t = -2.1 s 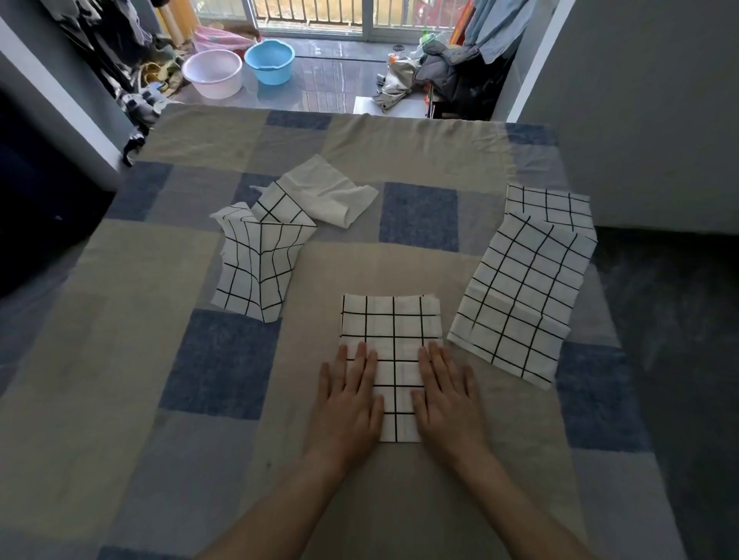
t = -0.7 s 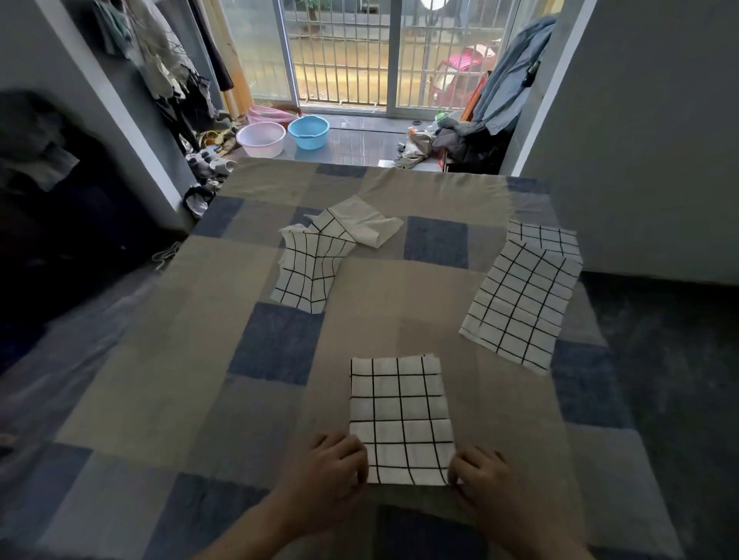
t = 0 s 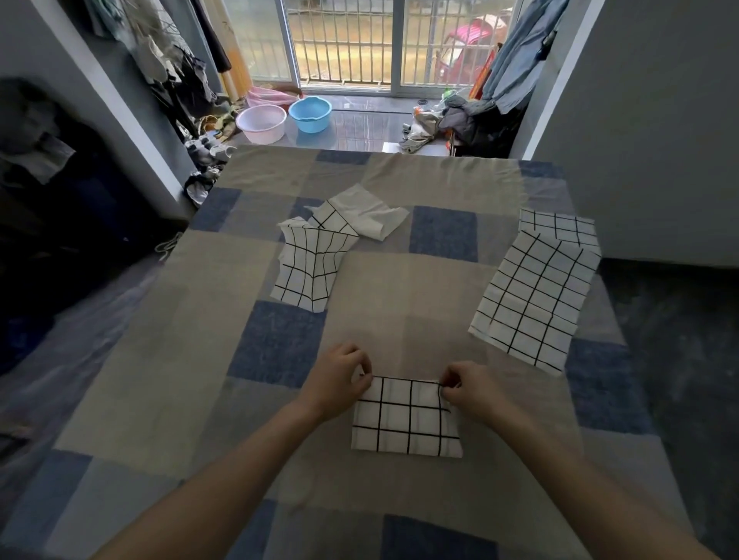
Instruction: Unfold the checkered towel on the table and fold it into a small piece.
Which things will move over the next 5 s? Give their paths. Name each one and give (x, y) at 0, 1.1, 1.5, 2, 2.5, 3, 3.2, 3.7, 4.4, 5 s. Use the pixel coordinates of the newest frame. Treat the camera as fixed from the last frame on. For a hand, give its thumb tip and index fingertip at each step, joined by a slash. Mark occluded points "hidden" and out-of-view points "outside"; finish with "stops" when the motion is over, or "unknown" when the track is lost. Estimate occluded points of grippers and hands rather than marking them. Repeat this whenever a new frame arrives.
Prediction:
white checkered towel: (406, 416) (405, 416) (405, 416) (408, 424) (392, 449) (362, 423) (358, 421) (356, 432) stops
left hand: (370, 373)/(366, 373) (382, 433)/(372, 392) (364, 448)/(344, 396) (358, 448)/(337, 433) (359, 438)/(346, 427) (325, 433)/(315, 417) (329, 425)/(322, 418) (325, 437)/(332, 425) (348, 425)/(356, 388) (356, 460)/(357, 402)
right hand: (444, 393)/(443, 391) (419, 422)/(422, 383) (393, 403)/(407, 384) (387, 417)/(393, 388) (381, 431)/(386, 402) (383, 428)/(390, 417) (377, 424)/(379, 418) (381, 430)/(392, 418) (349, 434)/(368, 394) (384, 415)/(399, 382)

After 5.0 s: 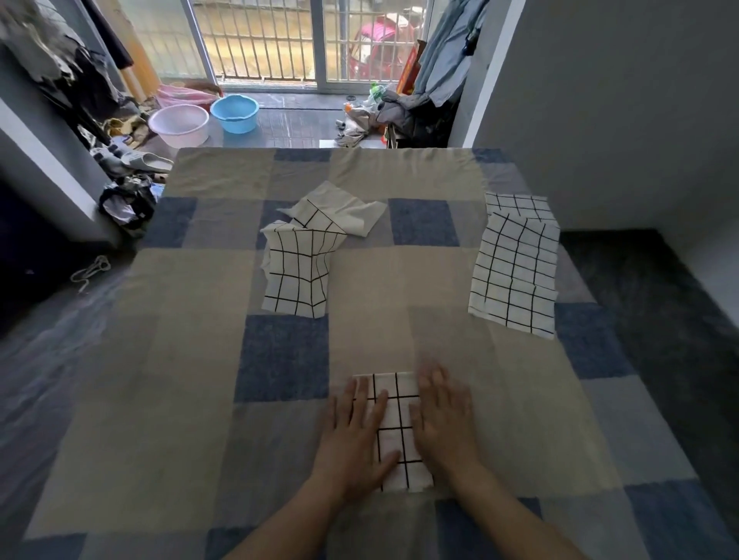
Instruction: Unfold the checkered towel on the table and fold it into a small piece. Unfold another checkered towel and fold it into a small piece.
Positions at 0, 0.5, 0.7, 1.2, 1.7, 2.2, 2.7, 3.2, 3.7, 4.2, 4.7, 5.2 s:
white checkered towel: (516, 264) (516, 264) (516, 264) (516, 264) (516, 264) (516, 264) (516, 264) (516, 264) (516, 264) (516, 264) (498, 262) (501, 285)
left hand: (395, 457)/(380, 400) (410, 464)/(388, 381) (417, 425)/(388, 379) outside outside outside outside outside outside (593, 270)/(567, 269) (544, 314)/(526, 321) (513, 304)/(528, 305)
right hand: (414, 407)/(419, 371) (431, 416)/(431, 382) (477, 408)/(475, 377) outside outside outside outside outside outside (609, 196)/(583, 193) (541, 244)/(496, 224) (488, 224)/(495, 228)

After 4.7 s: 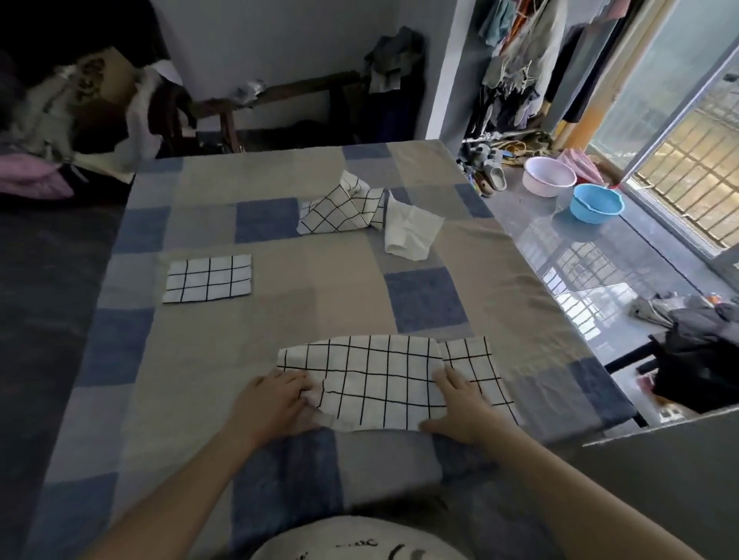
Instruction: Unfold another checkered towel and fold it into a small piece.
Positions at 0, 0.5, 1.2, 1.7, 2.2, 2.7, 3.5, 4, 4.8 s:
white checkered towel: (390, 381) (344, 366) (341, 198) (361, 332) (368, 359) (368, 359) (368, 359) (359, 341) (359, 301)
left hand: (303, 403)/(304, 398) (270, 313)/(268, 325) (217, 127)/(222, 118) (250, 416)/(258, 408) (312, 358)/(333, 355) (309, 355)/(307, 329) (302, 300)/(290, 280) (288, 273)/(287, 266) (271, 368)/(258, 365)
right hand: (419, 424)/(437, 367) (416, 342)/(420, 356) (474, 180)/(475, 178) (455, 384)/(449, 383) (421, 345)/(407, 330) (428, 343)/(431, 317) (423, 294)/(424, 271) (436, 274)/(431, 271) (471, 372)/(471, 359)

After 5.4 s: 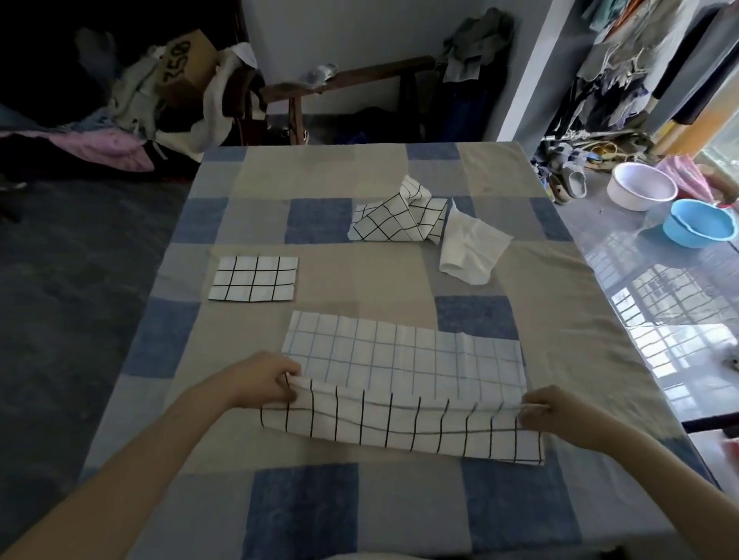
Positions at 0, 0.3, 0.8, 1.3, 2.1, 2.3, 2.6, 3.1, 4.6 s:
white checkered towel: (402, 393) (399, 374) (402, 369) stops
left hand: (296, 397)/(288, 392) (307, 343)/(302, 331) (354, 347)/(359, 328) (393, 398)/(403, 367) (395, 366)/(395, 339) (422, 382)/(426, 353) (355, 369)/(361, 338) (358, 381)/(343, 335) (307, 364)/(311, 335)
right hand: (526, 423)/(542, 433) (500, 374)/(506, 369) (500, 370)/(518, 344) (423, 385)/(431, 354) (421, 388)/(431, 355) (422, 390)/(432, 355) (443, 388)/(452, 354) (438, 376)/(451, 345) (459, 392)/(463, 358)

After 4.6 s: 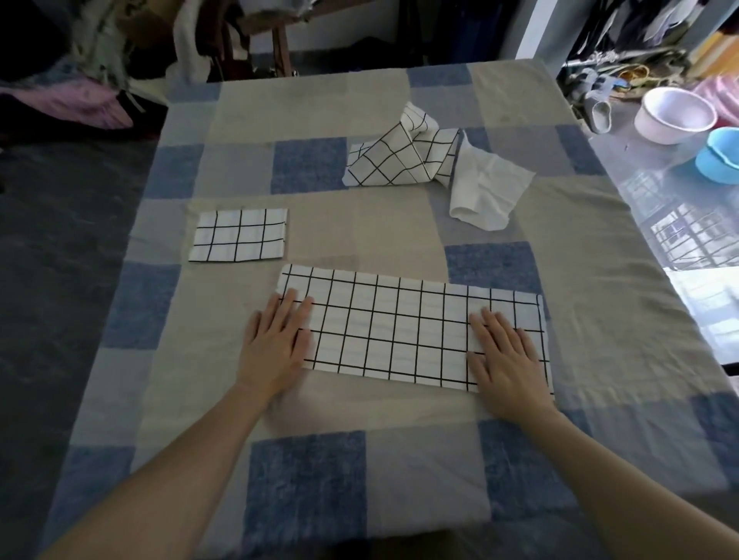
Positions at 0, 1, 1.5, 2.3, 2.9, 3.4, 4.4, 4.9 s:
white checkered towel: (410, 329) (406, 325) (427, 319) (428, 306) (447, 196) (449, 319) stops
left hand: (303, 328)/(305, 295) (388, 365)/(401, 385) (412, 343)/(415, 347) (397, 284)/(397, 296) (413, 141)/(414, 154) (411, 380)/(406, 392) (442, 364)/(460, 335) (469, 375)/(459, 335)
right hand: (475, 351)/(479, 314) (487, 354)/(489, 315) (468, 309)/(475, 286) (491, 257)/(489, 261) (547, 146)/(558, 172) (513, 366)/(546, 368) (505, 347)/(526, 359) (504, 333)/(517, 336)

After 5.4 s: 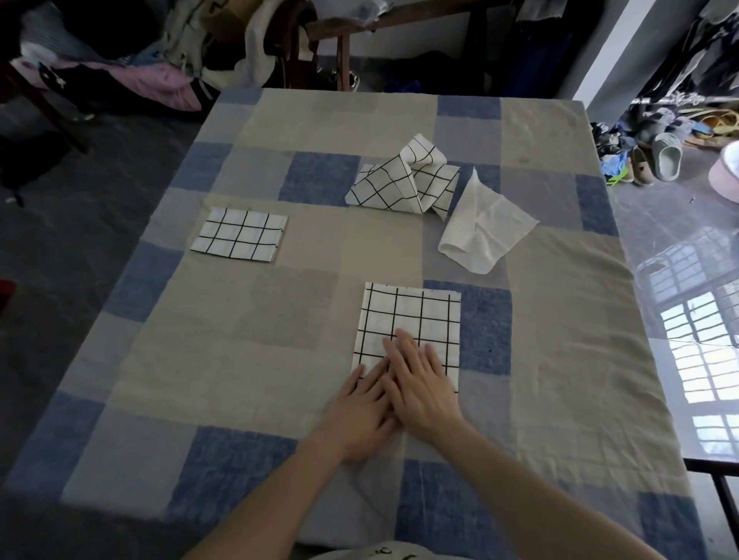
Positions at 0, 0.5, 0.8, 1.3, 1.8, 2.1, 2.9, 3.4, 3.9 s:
left hand: (402, 409)/(408, 369) (342, 347)/(325, 315) (410, 332)/(419, 304) (385, 337)/(396, 300) (382, 400)/(389, 375) (409, 446)/(409, 402) (382, 453)/(387, 408) (373, 422)/(379, 410) (383, 417)/(388, 377)
right hand: (385, 374)/(389, 338) (413, 372)/(423, 334) (412, 372)/(423, 335) (412, 373)/(422, 336) (413, 375)/(422, 336) (414, 375)/(421, 335) (394, 402)/(395, 367) (437, 408)/(441, 373) (437, 401)/(431, 397)

